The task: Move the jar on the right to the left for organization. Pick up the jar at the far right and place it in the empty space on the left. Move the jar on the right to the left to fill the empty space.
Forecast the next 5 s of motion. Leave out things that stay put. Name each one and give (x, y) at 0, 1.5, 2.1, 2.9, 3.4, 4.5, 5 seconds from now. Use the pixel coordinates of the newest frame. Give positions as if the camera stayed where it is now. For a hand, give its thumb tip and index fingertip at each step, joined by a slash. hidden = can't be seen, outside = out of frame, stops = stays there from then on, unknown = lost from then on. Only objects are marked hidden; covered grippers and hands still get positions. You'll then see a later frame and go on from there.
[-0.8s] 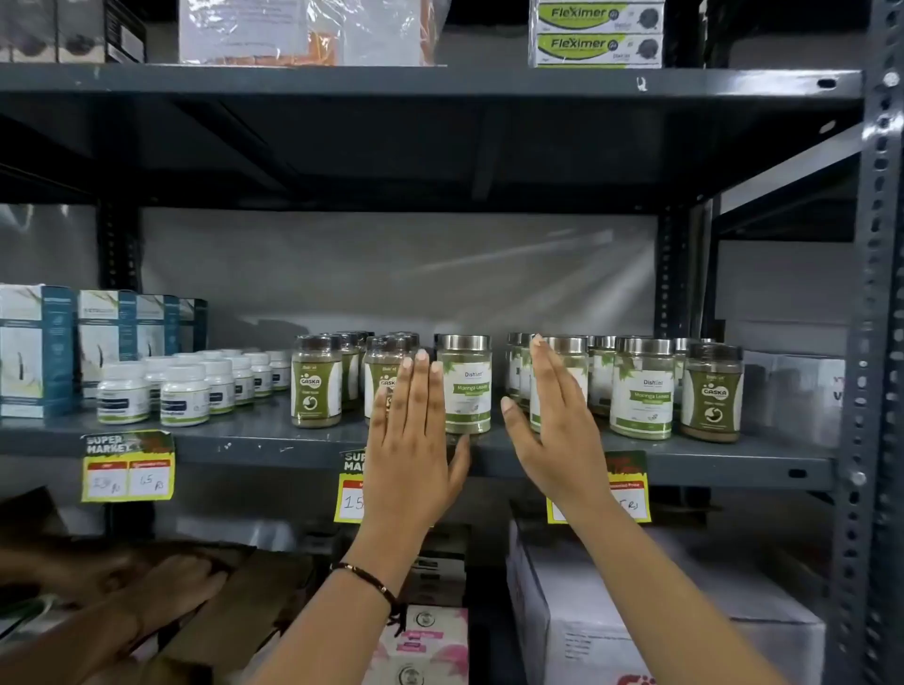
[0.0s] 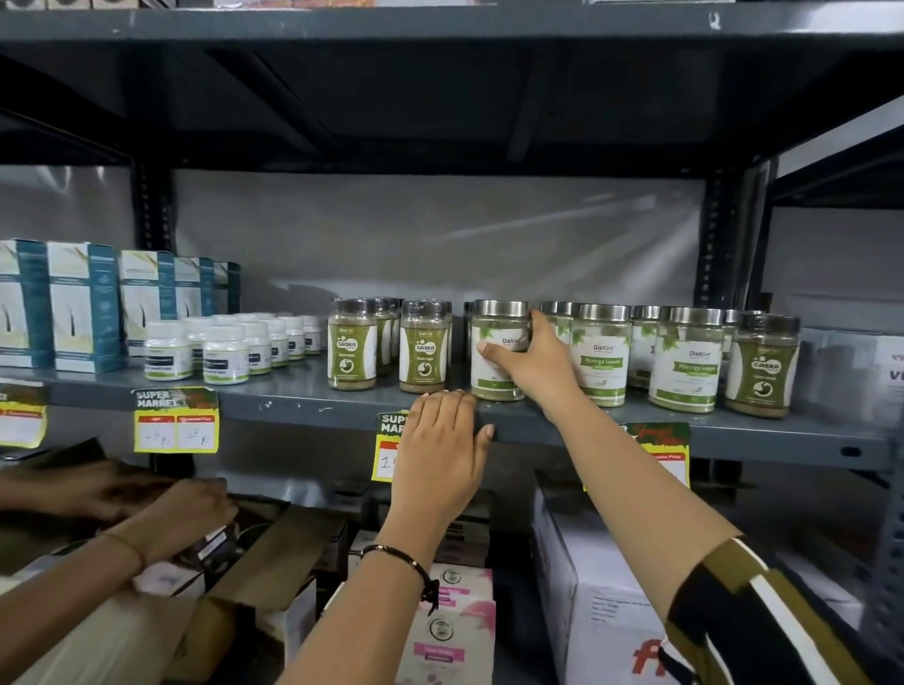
silver-lidded moringa jar with white and green label: (499, 350) (832, 372) stops
dark-lidded Caska jar with olive green label: (763, 364) (763, 364) (763, 364) (757, 361) (696, 321) (496, 350) (496, 350)
right hand: (477, 342)/(515, 314) (805, 392)/(890, 339) (801, 394)/(871, 345) (744, 361)/(776, 321) (666, 304)/(712, 268) (530, 309)/(559, 282) (796, 382)/(873, 336)

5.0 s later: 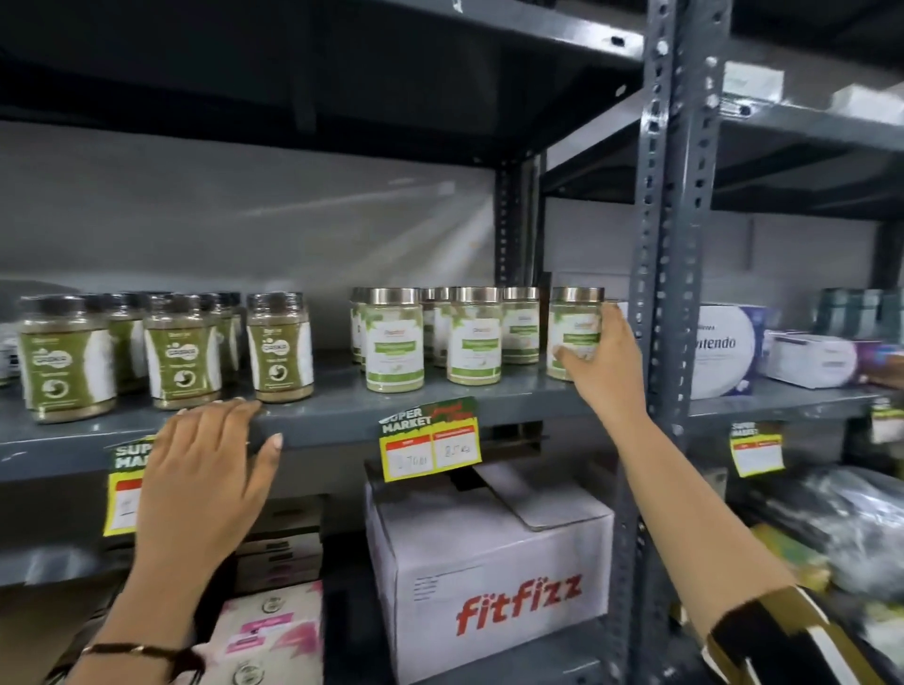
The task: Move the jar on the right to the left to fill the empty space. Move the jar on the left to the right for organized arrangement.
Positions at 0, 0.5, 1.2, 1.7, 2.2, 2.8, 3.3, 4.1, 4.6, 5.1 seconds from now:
silver-lidded moringa jar with white and green label: (575, 333) (556, 333) stops
right hand: (556, 347)/(603, 303) (531, 359)/(569, 327) (528, 361)/(564, 348) (524, 363)/(569, 347) (523, 362)/(567, 346) (464, 367)/(493, 366) (461, 368)/(493, 363) (286, 356)/(311, 340) (257, 370)/(293, 369) (269, 377)/(293, 370)

